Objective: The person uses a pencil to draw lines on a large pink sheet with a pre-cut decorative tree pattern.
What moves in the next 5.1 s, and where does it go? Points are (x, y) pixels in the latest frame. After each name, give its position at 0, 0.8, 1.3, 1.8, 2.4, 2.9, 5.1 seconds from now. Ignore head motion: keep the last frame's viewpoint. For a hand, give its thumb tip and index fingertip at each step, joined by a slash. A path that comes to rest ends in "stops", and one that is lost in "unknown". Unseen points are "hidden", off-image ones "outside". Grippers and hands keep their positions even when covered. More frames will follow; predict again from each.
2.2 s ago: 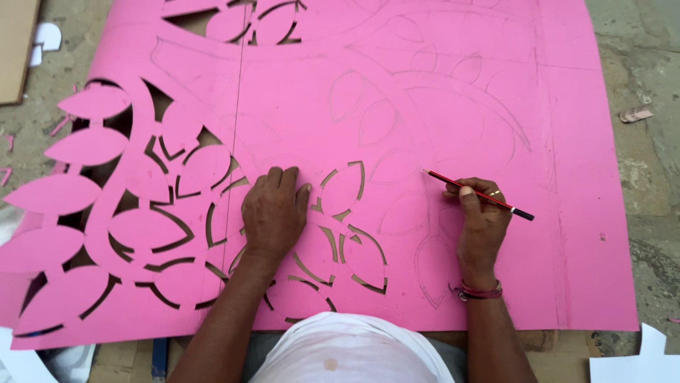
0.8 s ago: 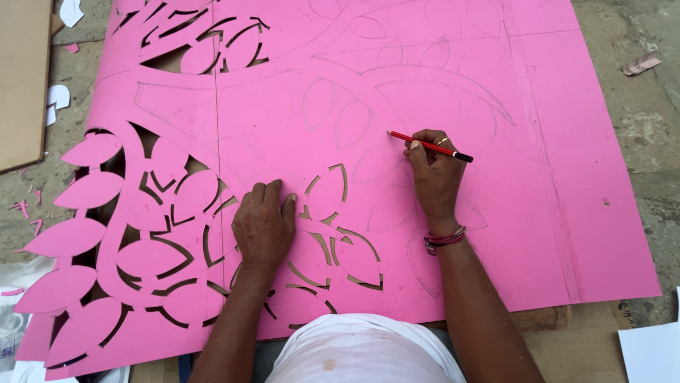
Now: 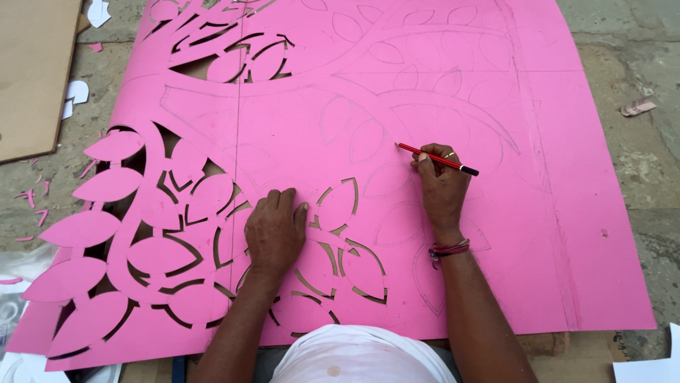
red pencil with black end: (437, 159) (487, 227) (463, 215) (460, 219) (458, 212) (455, 215) hidden
large pink sheet with cut-out tree pattern: (325, 140) (325, 140) (325, 140) (325, 140) (325, 140) (325, 140) (312, 149)
left hand: (305, 205)/(292, 194) (305, 206)/(291, 193) (305, 207)/(291, 194) (305, 208)/(290, 196) (305, 207)/(290, 196) (305, 208)/(290, 196) (128, 274)/(108, 272)
right hand: (423, 154)/(421, 150) (474, 217)/(470, 213) (445, 208)/(446, 203) (443, 210)/(442, 206) (442, 204)/(441, 199) (443, 206)/(441, 200) unknown

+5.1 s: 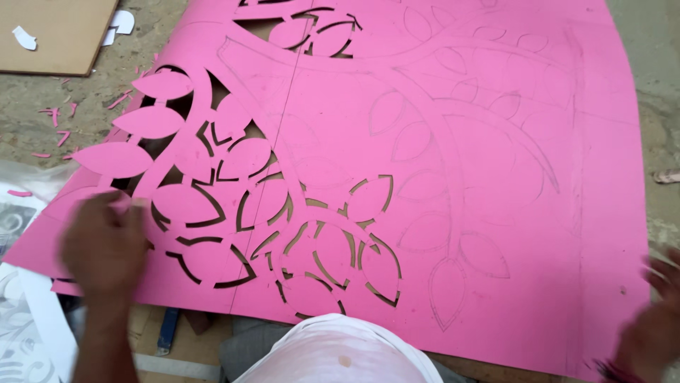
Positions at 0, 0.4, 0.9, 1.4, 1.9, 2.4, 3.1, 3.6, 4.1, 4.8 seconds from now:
red pencil with black end: hidden (479, 129) (456, 118) (458, 120) (461, 125) (405, 91) (449, 124) (453, 109) (382, 55) (470, 128)
left hand: (146, 205)/(126, 199) (327, 230)/(318, 207) (330, 229)/(321, 210) (332, 230)/(323, 211) (330, 231)/(322, 212) (330, 233)/(323, 213) (146, 208)/(136, 191) (307, 225)/(294, 198) (307, 152)/(289, 138) (278, 153)/(261, 135)

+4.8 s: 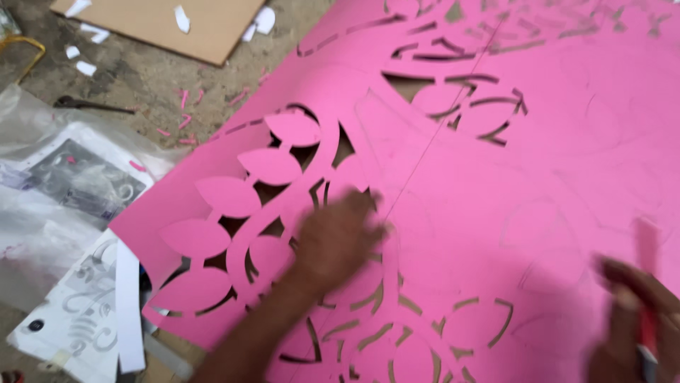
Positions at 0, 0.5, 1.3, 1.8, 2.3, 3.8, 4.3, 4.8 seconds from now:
red pencil with black end: (647, 287) hidden hidden hidden hidden (395, 164) (395, 167) (399, 171)
large pink sheet with cut-out tree pattern: (489, 207) (473, 207) (467, 194) (447, 188) (441, 185) (448, 168) stops
left hand: (377, 226)/(364, 199) (351, 191)/(344, 159) (380, 205)/(383, 173) (367, 195)/(361, 165) (362, 214)/(363, 175) (360, 216)/(356, 189) stops
right hand: (627, 282)/(617, 268) outside outside unknown

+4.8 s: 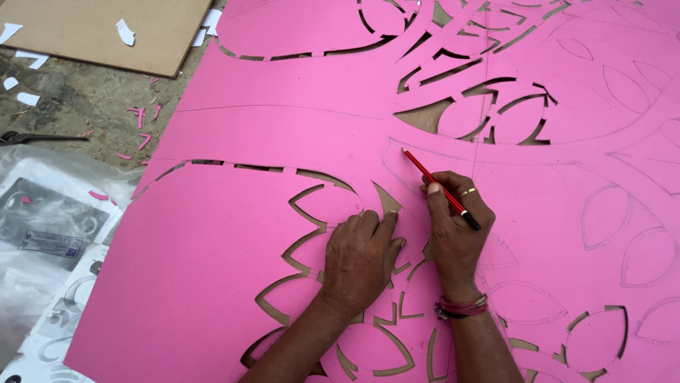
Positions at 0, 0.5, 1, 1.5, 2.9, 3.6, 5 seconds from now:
red pencil with black end: (441, 188) (439, 187) (455, 194) (455, 194) (480, 203) (498, 209) (519, 212)
right hand: (434, 182)/(432, 175) (434, 183)/(431, 177) (448, 187)/(446, 180) (451, 190)/(449, 183) (476, 198)/(474, 191) (493, 201)/(492, 193) (516, 206)/(513, 199)

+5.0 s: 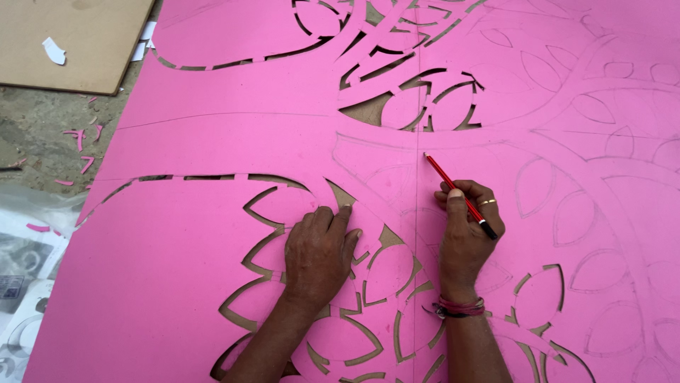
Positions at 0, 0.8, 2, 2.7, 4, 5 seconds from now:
red pencil with black end: (460, 196) (441, 169) (439, 167) (444, 167) (494, 173) (493, 168)
right hand: (457, 191)/(454, 184) (430, 161)/(426, 158) (431, 159)/(426, 156) (432, 158)/(428, 157) (489, 163)/(482, 158) (475, 160)/(471, 159)

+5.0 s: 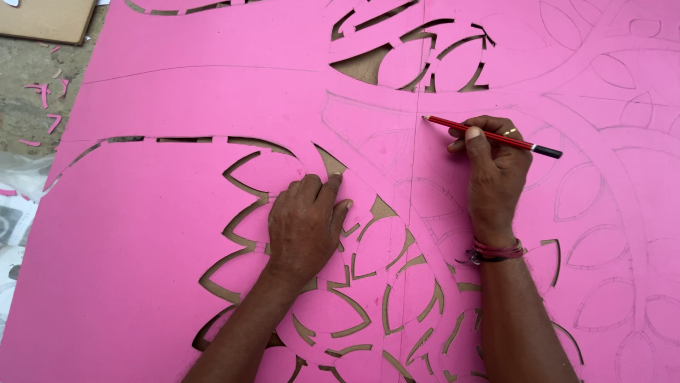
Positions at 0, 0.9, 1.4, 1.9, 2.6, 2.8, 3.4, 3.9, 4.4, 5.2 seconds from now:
red pencil with black end: (492, 136) (496, 138) (490, 142) (491, 155) (504, 181) (510, 188) (494, 130) (492, 135) (494, 140) (487, 139)
right hand: (473, 127)/(468, 125) (478, 130)/(472, 128) (472, 134)/(464, 132) (470, 147)/(465, 145) (483, 174)/(477, 170) (489, 181)/(483, 176) (478, 122)/(470, 120) (477, 127)/(471, 123) (479, 129)/(474, 126) (470, 129)/(466, 127)

